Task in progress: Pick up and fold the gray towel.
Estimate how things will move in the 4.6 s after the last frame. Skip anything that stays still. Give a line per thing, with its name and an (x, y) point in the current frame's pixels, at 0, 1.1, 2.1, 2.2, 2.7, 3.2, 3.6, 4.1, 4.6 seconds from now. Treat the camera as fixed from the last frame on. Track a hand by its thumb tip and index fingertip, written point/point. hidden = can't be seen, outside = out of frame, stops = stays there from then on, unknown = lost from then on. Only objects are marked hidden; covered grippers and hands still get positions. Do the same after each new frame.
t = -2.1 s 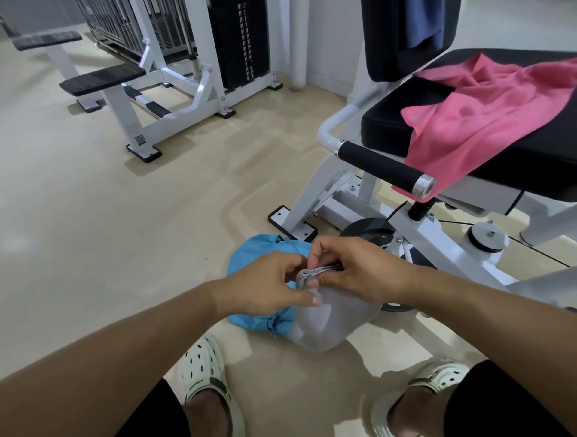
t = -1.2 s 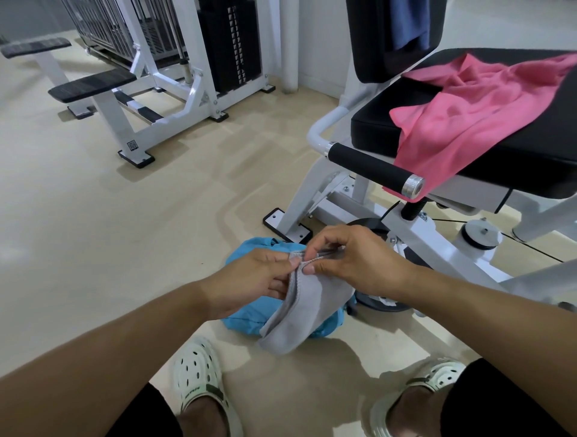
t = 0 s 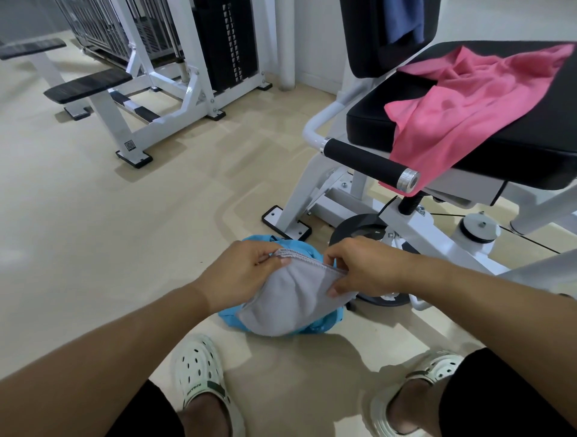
gray towel: (290, 296) (302, 288) (288, 284) (289, 291) (295, 308) (292, 294) (293, 306) (291, 256) (298, 304)
left hand: (288, 255)/(282, 272) (273, 315)/(272, 297) (245, 248)/(255, 252) (256, 250)/(267, 255) (281, 273)/(292, 286) (281, 262)/(292, 274) (287, 247)/(273, 260) (270, 234)/(278, 245) (282, 273)/(288, 283)
right hand: (329, 292)/(330, 278) (326, 229)/(332, 237) (321, 231)/(330, 232) (308, 239)/(315, 242) (287, 268)/(292, 266) (274, 300)/(280, 276) (284, 271)/(284, 273) (312, 230)/(302, 231) (300, 292)/(308, 269)

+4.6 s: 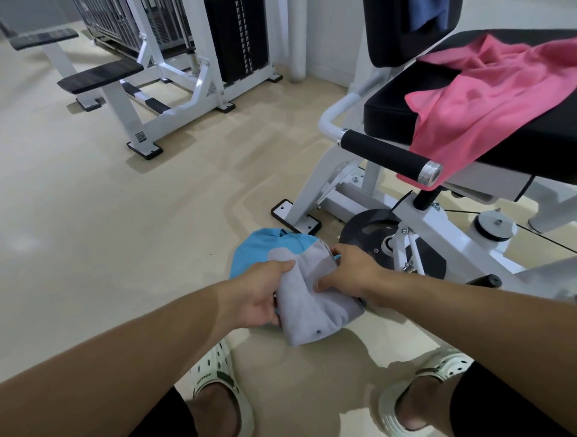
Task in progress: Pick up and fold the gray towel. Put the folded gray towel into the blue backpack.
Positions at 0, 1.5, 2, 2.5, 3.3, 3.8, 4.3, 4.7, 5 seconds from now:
gray towel: (311, 297) (323, 296) (373, 294) (375, 295) (371, 290) (338, 277) (310, 272) (306, 264) (294, 265)
blue backpack: (266, 251) (266, 251) (298, 263) (301, 265) (298, 271) (284, 260) (275, 270) (275, 270) (281, 261)
left hand: (295, 266)/(301, 276) (317, 276)/(306, 278) (332, 287)/(333, 274) (339, 307)/(331, 305) (304, 331)/(319, 298) (292, 273)/(289, 271) (277, 255)/(272, 276) (268, 267)/(272, 268) (272, 268)/(280, 268)
right hand: (313, 286)/(321, 263) (324, 287)/(318, 277) (386, 304)/(380, 290) (393, 304)/(385, 298) (389, 298)/(382, 294) (360, 283)/(352, 273) (319, 279)/(321, 276) (310, 268)/(313, 265) (293, 276)/(299, 273)

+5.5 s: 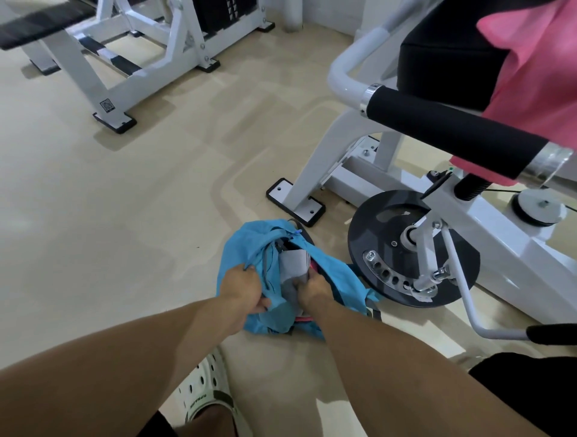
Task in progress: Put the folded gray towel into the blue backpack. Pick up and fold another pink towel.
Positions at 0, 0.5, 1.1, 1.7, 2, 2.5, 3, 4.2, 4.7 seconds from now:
gray towel: (293, 272) (290, 275) (303, 285) hidden hidden hidden hidden hidden hidden
blue backpack: (273, 278) (268, 279) (282, 302) hidden hidden hidden hidden hidden hidden
pink towel: (539, 77) (539, 77) (539, 77) (539, 77) outside outside (375, 163) (281, 318) (317, 269)
left hand: (248, 268)/(259, 277) (239, 285)/(242, 290) (279, 274)/(269, 282) (336, 150)/(340, 146) (392, 164)/(396, 130) (411, 95)/(413, 103) (344, 99)/(384, 136) (314, 271)/(300, 258) (270, 270)/(265, 269)
right hand: (296, 278)/(303, 273) (290, 281)/(306, 258) (326, 272)/(336, 251) (414, 122)/(375, 87) (563, 93)/outside (537, 37)/(541, 22) (292, 357)/(283, 350) (323, 267)/(339, 269) (369, 202)/(388, 215)

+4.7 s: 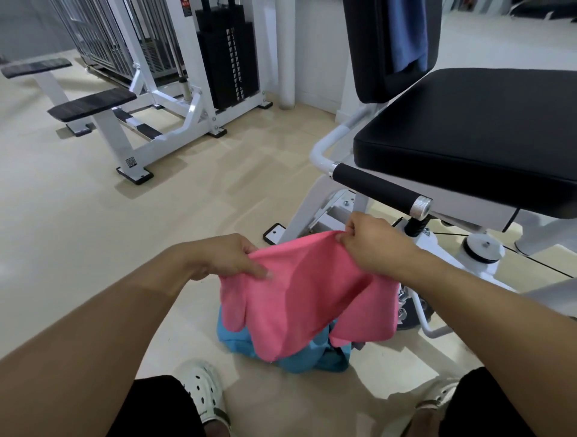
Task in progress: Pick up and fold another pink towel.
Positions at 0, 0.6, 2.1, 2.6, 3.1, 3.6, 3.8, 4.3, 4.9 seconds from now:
pink towel: (307, 293) (315, 298) (289, 270) (317, 288) (308, 290) (307, 306) (315, 299) (315, 310) (289, 297)
left hand: (272, 277)/(269, 278) (315, 248)/(316, 243) (296, 240)/(306, 229) (304, 237)/(321, 227) (300, 237)/(307, 237) (299, 252)/(314, 255) (299, 252)/(314, 257) (307, 256)/(317, 263) (257, 224)/(266, 231)
right hand: (337, 232)/(350, 240) (308, 252)/(302, 235) (309, 240)/(302, 239) (309, 238)/(316, 236) (301, 249)/(305, 252) (299, 255)/(306, 255) (304, 254)/(310, 252) (303, 258)/(312, 255) (301, 288)/(299, 284)

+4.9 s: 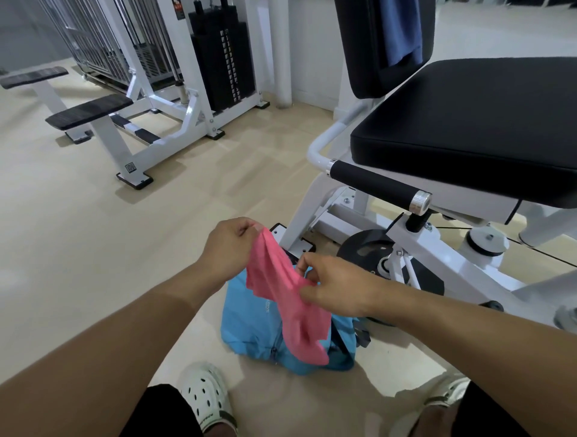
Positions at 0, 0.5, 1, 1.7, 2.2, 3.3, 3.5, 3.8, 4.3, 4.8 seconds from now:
pink towel: (290, 297) (281, 304) (302, 307) (301, 293) (300, 295) (312, 302) (304, 294) (298, 291) (297, 303) (268, 301)
left hand: (255, 225)/(264, 232) (218, 242)/(224, 249) (249, 248)/(255, 254) (232, 230)/(233, 249) (290, 237)/(289, 252) (321, 265)/(316, 261) (311, 257)/(310, 258) (287, 251)/(285, 257) (283, 247)/(272, 262) (272, 275)/(286, 256)
right hand: (301, 288)/(299, 285) (345, 284)/(344, 292) (375, 293)/(377, 298) (347, 303)/(363, 295) (321, 270)/(310, 269) (317, 252)/(319, 258) (316, 266)/(318, 260) (334, 282)/(346, 279) (322, 301)/(326, 282) (318, 308)/(316, 281)

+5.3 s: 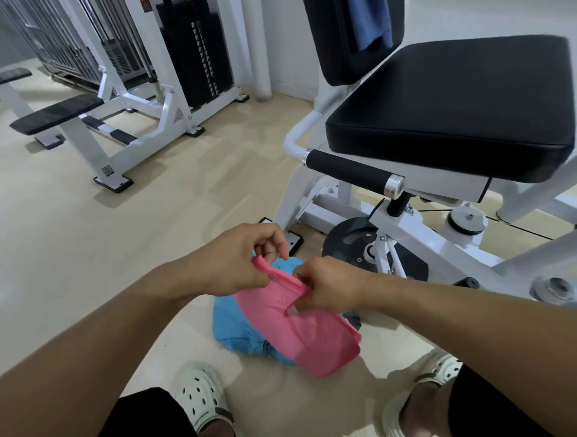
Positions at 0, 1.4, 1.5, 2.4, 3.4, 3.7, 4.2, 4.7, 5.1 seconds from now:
pink towel: (302, 324) (284, 294) (281, 290) (282, 308) (274, 316) (272, 309) (280, 272) (285, 273) (284, 250)
left hand: (260, 278)/(282, 263) (303, 229)/(288, 257) (305, 235)/(293, 257) (291, 245)/(297, 248) (291, 257)/(295, 265) (289, 253)/(294, 260) (261, 255)/(231, 271) (228, 268)/(211, 267) (217, 248)/(211, 248)
right hand: (287, 311)/(302, 296) (298, 270)/(308, 233) (297, 269)/(309, 236) (298, 255)/(307, 243) (298, 263)/(305, 255) (299, 258)/(313, 254) (341, 244)/(344, 244) (365, 249)/(357, 256) (349, 222)/(353, 231)

